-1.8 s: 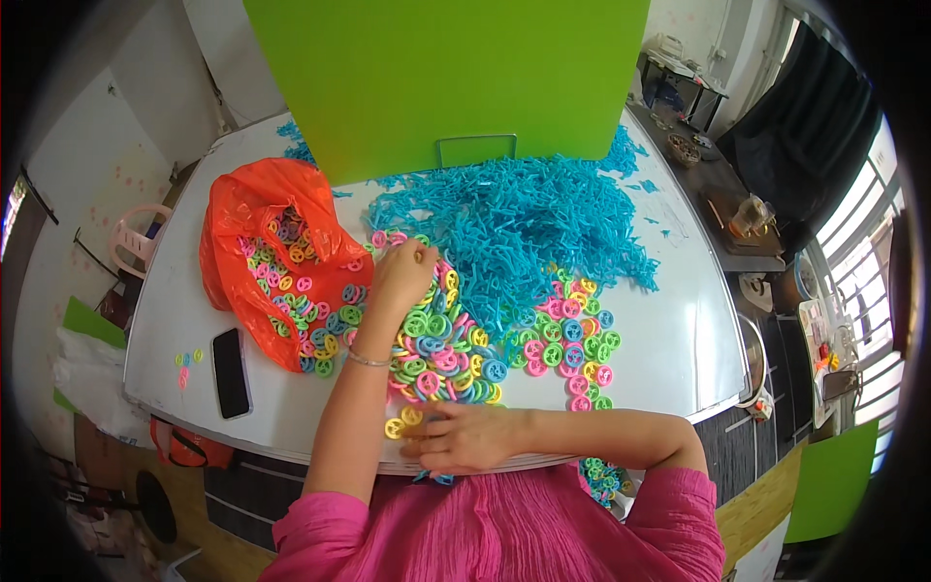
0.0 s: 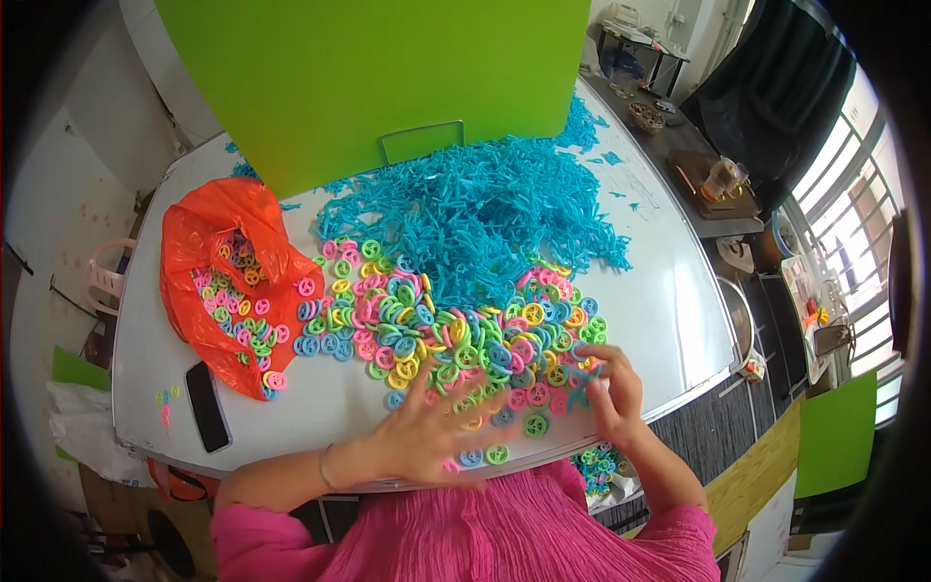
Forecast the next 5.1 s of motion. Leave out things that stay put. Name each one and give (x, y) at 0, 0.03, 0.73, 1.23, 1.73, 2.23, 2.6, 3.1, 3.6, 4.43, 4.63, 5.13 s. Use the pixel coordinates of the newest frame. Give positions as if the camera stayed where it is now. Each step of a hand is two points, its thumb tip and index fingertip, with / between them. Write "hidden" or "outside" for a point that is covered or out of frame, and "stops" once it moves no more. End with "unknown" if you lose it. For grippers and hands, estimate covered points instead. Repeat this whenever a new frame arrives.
blue plastic toy frame: (580, 386) (579, 398) (535, 335) (492, 300) (484, 308) (516, 318) (500, 317) (504, 322) (494, 336) (498, 342) (503, 348) (540, 292)
yellow plastic wheel: hidden hidden hidden hidden hidden hidden hidden (471, 311) (478, 318) (479, 325) (486, 331) (523, 261)
blue plastic toy frame: hidden hidden hidden (484, 306) (462, 304) (443, 337) hidden hidden hidden hidden hidden hidden
left hand: (490, 465)/(507, 402) (479, 493)/(509, 438) (481, 370)/(493, 352) (440, 305)/(438, 295) (444, 293)/(442, 284) (453, 311)/(453, 308) (464, 338)/(448, 323) (460, 317)/(460, 311) (468, 329)/(467, 318) (463, 333)/(470, 318) (462, 332)/(475, 312) (473, 386)/(481, 372)
right hand: (583, 381)/(589, 383) (579, 397)/(586, 396) (543, 327)/(553, 328) (512, 304)/(493, 268) (505, 309)/(492, 275) (514, 299)/(508, 283) (507, 309)/(503, 297) (501, 309)/(498, 311) (499, 307)/(494, 322) (495, 322)/(498, 327) (502, 319)/(495, 328) (551, 288)/(536, 265)

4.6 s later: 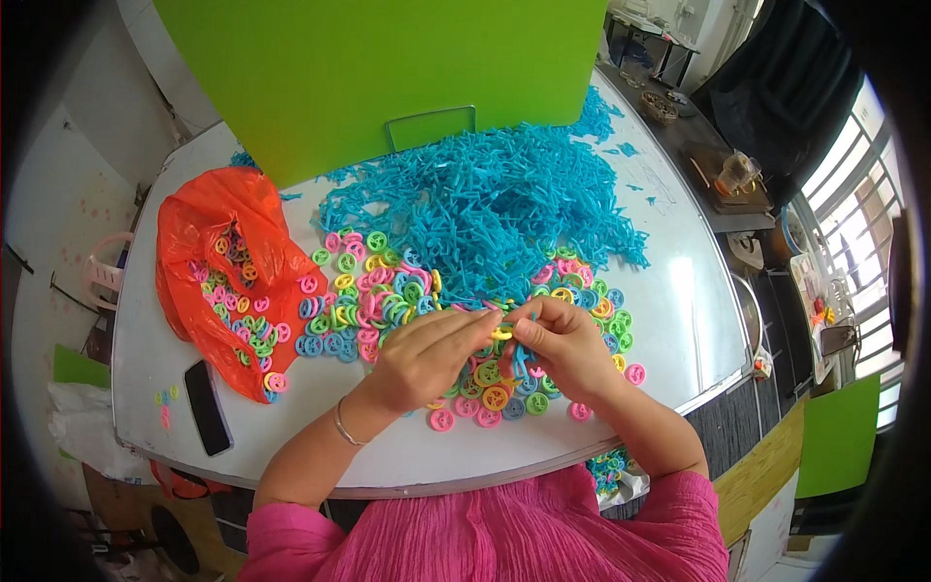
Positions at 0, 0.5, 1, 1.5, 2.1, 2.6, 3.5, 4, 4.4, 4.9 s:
blue plastic toy frame: (519, 351) (559, 291) (563, 300) (546, 309) (546, 305) (542, 302) (511, 331) (515, 346) (517, 343) (610, 428)
yellow plastic wheel: (502, 333) (542, 258) (551, 265) hidden hidden hidden (501, 356) (530, 384) (553, 408) (583, 436)
yellow plastic wheel: hidden hidden hidden hidden hidden hidden (491, 329) (497, 343) (502, 341) (586, 434)
left hand: (476, 334)/(491, 314) (485, 389)/(494, 375) (484, 366)/(481, 353) (480, 382)/(487, 366) (487, 391)/(494, 381) (487, 364)/(483, 353) (482, 338)/(486, 321) (486, 344)/(490, 336) (481, 345)/(488, 335) (470, 330)/(469, 316)
right hand: (519, 320)/(511, 329) (572, 288)/(556, 262) (540, 317)/(545, 288) (537, 324)/(547, 306) (537, 320)/(536, 297) (537, 313)/(534, 300) (508, 344)/(504, 325) (513, 359)/(505, 330) (512, 353)/(507, 326) (609, 447)/(591, 416)

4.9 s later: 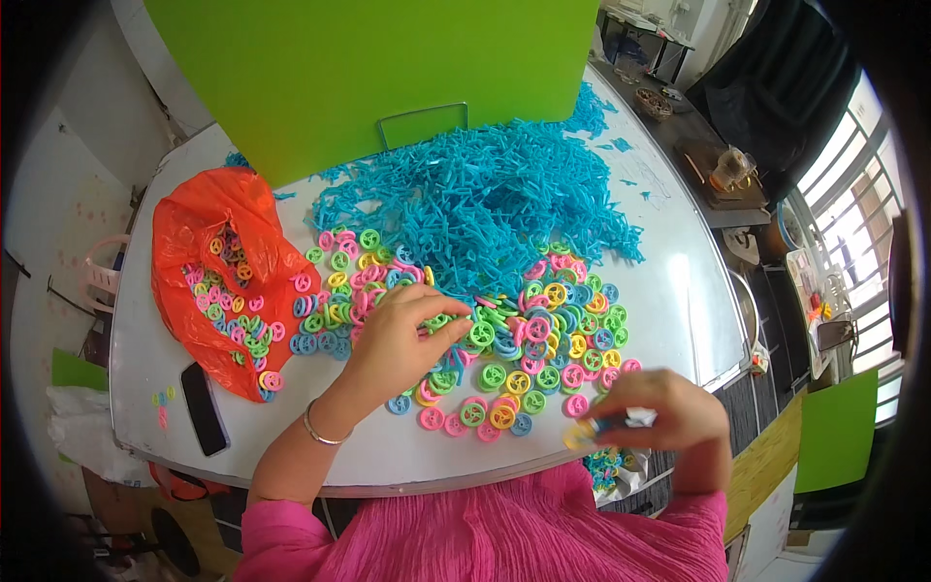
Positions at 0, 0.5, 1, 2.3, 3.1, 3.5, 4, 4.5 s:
blue plastic toy frame: (463, 362) (463, 362) hidden (514, 342) (509, 344) (519, 359) (487, 343) (541, 316)
green plastic wheel: (439, 323) (439, 332) (438, 342) (500, 328) (498, 345) (503, 331) (506, 346) (527, 352)
left hand: (464, 327)/(463, 313) (449, 351)/(447, 337) (464, 344)/(455, 335) (484, 321)/(496, 321) (490, 338)/(490, 344) (490, 330)/(491, 330) (481, 332)/(489, 331) (477, 337)/(486, 321)
right hand: (606, 444)/(587, 413) (587, 449)/(564, 422) (485, 366)/(495, 324) (525, 341)/(514, 321) (513, 348)/(509, 331) (520, 336)/(522, 292) (514, 357)/(510, 317) (536, 338)/(533, 320)

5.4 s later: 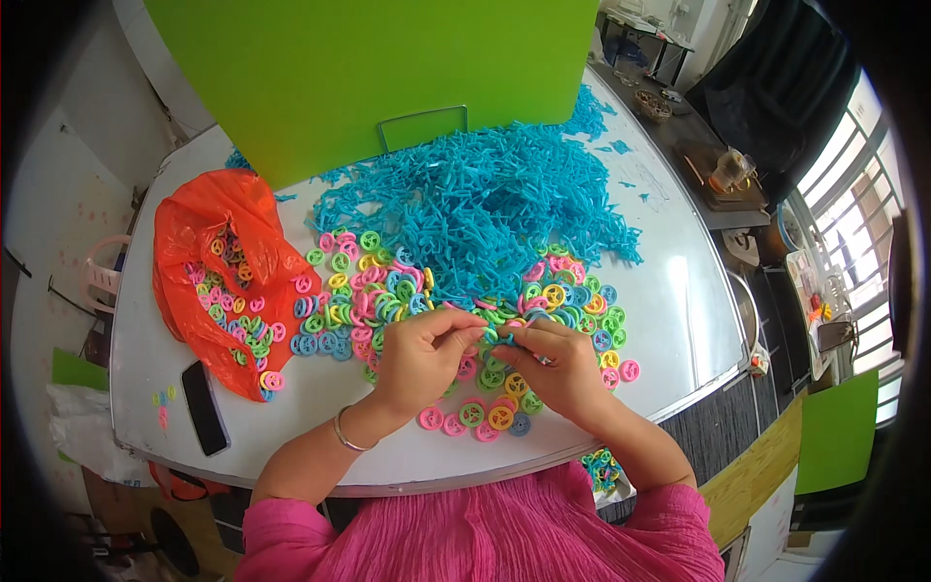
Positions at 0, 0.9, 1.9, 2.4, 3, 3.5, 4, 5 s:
left hand: (476, 330)/(481, 324) (476, 313)/(476, 307) (479, 318)/(463, 326) (472, 319)/(467, 340) (473, 324)/(463, 341) (479, 328)/(471, 343) (483, 329)/(474, 343) (472, 329)/(477, 318)
right hand: (503, 354)/(508, 338) (493, 346)/(493, 342) (501, 343)/(498, 331) (500, 341)/(492, 343) (501, 333)/(491, 348) (502, 341)/(494, 336) (504, 353)/(502, 326) (508, 360)/(498, 330)

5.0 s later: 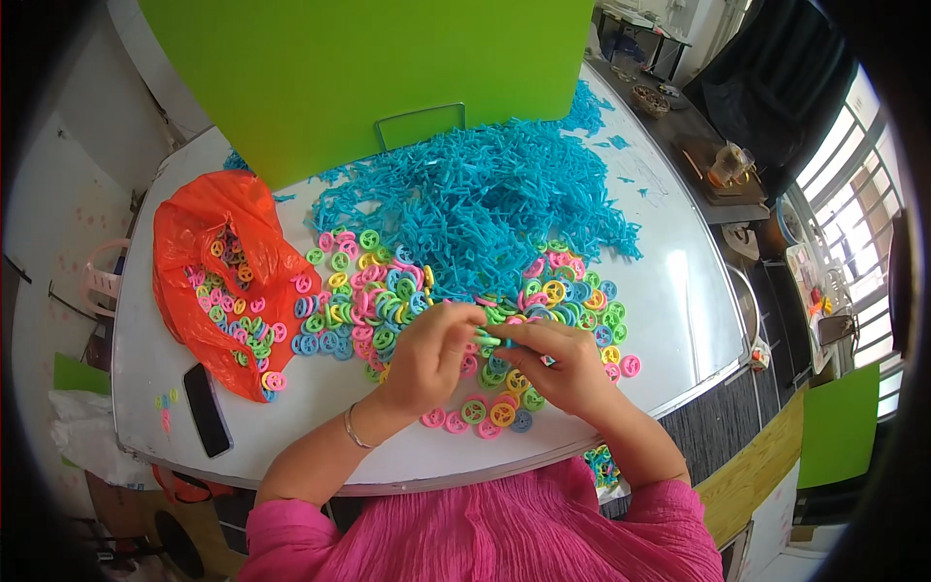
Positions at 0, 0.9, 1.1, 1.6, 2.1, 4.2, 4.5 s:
green plastic wheel: hidden (457, 319) (445, 309) (432, 275) (454, 282) (478, 314) (478, 321)
blue plastic toy frame: hidden hidden hidden (486, 274) (497, 277) (485, 352) (483, 358)
left hand: (472, 326)/(477, 316) (456, 329)/(446, 313) (440, 315)/(435, 301) (421, 276)/(425, 272) (446, 288)/(451, 279) (463, 312)/(463, 309) (467, 317)/(466, 311)
right hand: (508, 357)/(498, 327) (625, 474)/(611, 449) (535, 358)/(524, 342) (486, 296)/(482, 281) (500, 284)/(490, 275) (488, 315)/(473, 285) (481, 342)/(479, 274)

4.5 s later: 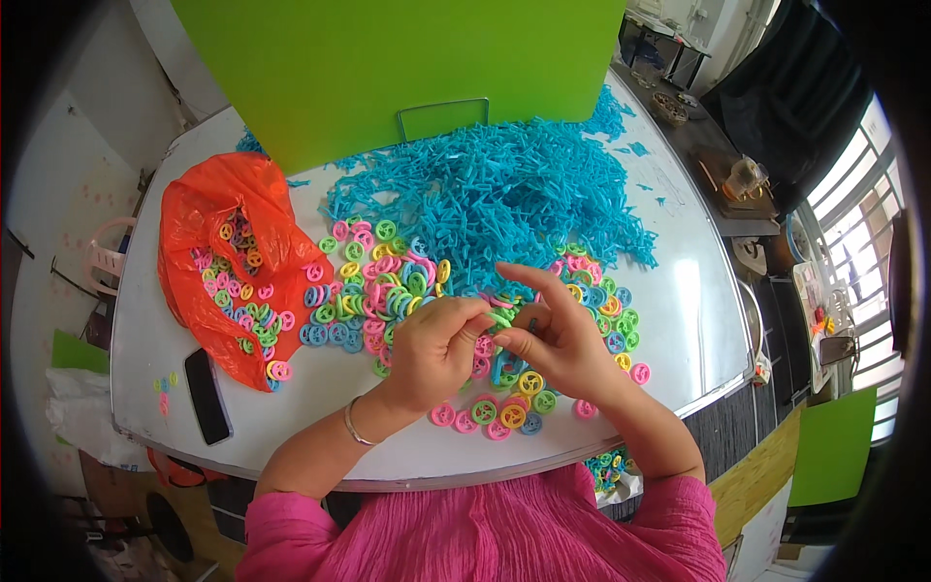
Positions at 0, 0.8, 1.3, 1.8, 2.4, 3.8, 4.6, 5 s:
green plastic wheel: (498, 320) (503, 300) (500, 304) (497, 296) (496, 305) (507, 331) (513, 324) (514, 338)
blue plastic toy frame: (500, 358) (504, 332) (499, 343) (500, 327) (504, 336) (522, 308) (521, 301) (518, 299)
green plastic wheel: hidden hidden hidden hidden hidden hidden (484, 317) (493, 294)
left hand: (486, 316)/(485, 310) (482, 300)/(497, 291) (483, 300)/(492, 302) (484, 297)/(485, 312) (493, 310)/(483, 332) (487, 307)/(489, 320) (472, 327)/(468, 312) (486, 301)/(483, 305)
right hand: (500, 342)/(501, 273) (514, 332)/(511, 284) (508, 340)/(506, 282) (509, 330)/(507, 309) (515, 323)/(511, 304) (523, 323)/(529, 306) (520, 317)/(518, 297) (522, 305)/(510, 308)

